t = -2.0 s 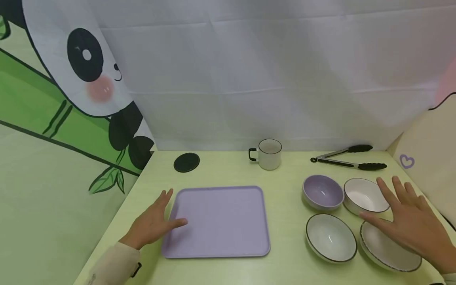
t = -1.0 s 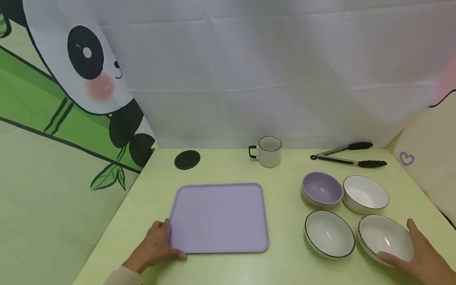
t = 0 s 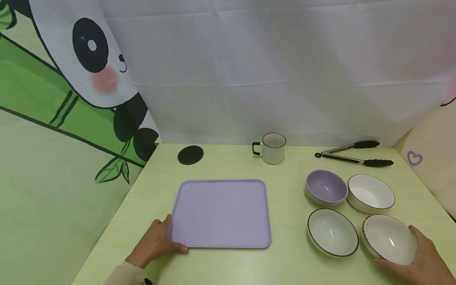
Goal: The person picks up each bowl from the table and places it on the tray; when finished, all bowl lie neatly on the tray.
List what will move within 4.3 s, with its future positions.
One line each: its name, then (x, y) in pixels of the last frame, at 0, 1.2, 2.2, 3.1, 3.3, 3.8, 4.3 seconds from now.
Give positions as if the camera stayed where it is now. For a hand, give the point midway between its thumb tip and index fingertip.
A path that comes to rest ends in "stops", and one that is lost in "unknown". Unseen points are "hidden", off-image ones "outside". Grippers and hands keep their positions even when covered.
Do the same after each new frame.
white bowl with speckled rim: (389, 240) (395, 226) (303, 171) (219, 189) (215, 194) (215, 195) (208, 191)
right hand: (384, 241) (393, 224) (301, 170) (219, 187) (214, 193) (215, 195) (207, 194)

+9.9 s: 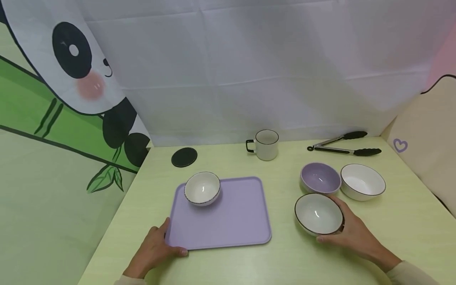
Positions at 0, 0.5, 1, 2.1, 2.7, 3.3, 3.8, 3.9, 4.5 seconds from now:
round white bowl with dark rim: (319, 215) (302, 198) (282, 187) (251, 185) (242, 188) stops
right hand: (315, 213) (299, 197) (279, 187) (249, 184) (239, 188) (239, 186) (240, 185) (240, 185) (248, 184)

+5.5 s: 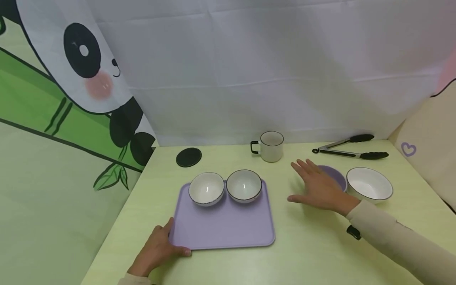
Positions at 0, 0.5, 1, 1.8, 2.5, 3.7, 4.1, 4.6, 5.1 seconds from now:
straight-sided white bowl with thin black rim: (369, 185) (369, 185) (369, 185) (368, 186) (368, 185) (373, 182) (370, 176) (341, 173) (304, 179)
right hand: (283, 180) (319, 174) (349, 175) (365, 182) (365, 187) (370, 184) (366, 178) (337, 174) (300, 180)

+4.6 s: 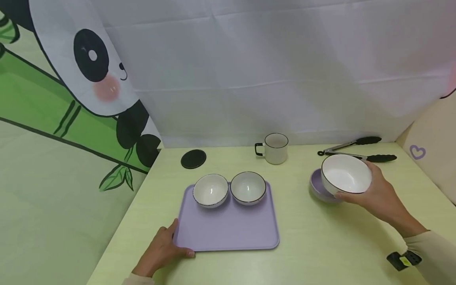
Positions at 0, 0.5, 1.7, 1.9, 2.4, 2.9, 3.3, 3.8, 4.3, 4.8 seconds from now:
straight-sided white bowl with thin black rim: (346, 176) (308, 181) (238, 218) (228, 223) (213, 229) stops
right hand: (343, 176) (304, 182) (235, 220) (225, 224) (210, 230) (208, 227) (211, 226) (219, 227) (228, 216) (252, 197)

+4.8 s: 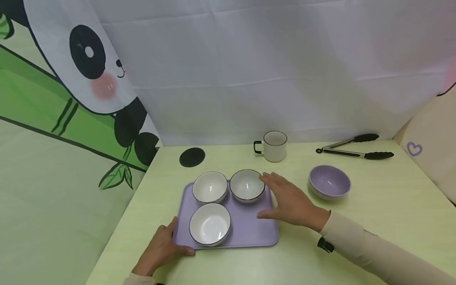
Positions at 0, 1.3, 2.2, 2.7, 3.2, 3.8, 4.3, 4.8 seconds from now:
purple bowl: (329, 183) (329, 183) (329, 183) (330, 183) (329, 182) (328, 181) (326, 180) (316, 182)
right hand: (252, 195) (308, 177) (329, 180) (328, 184) (327, 184) (325, 184) (323, 182) (313, 183)

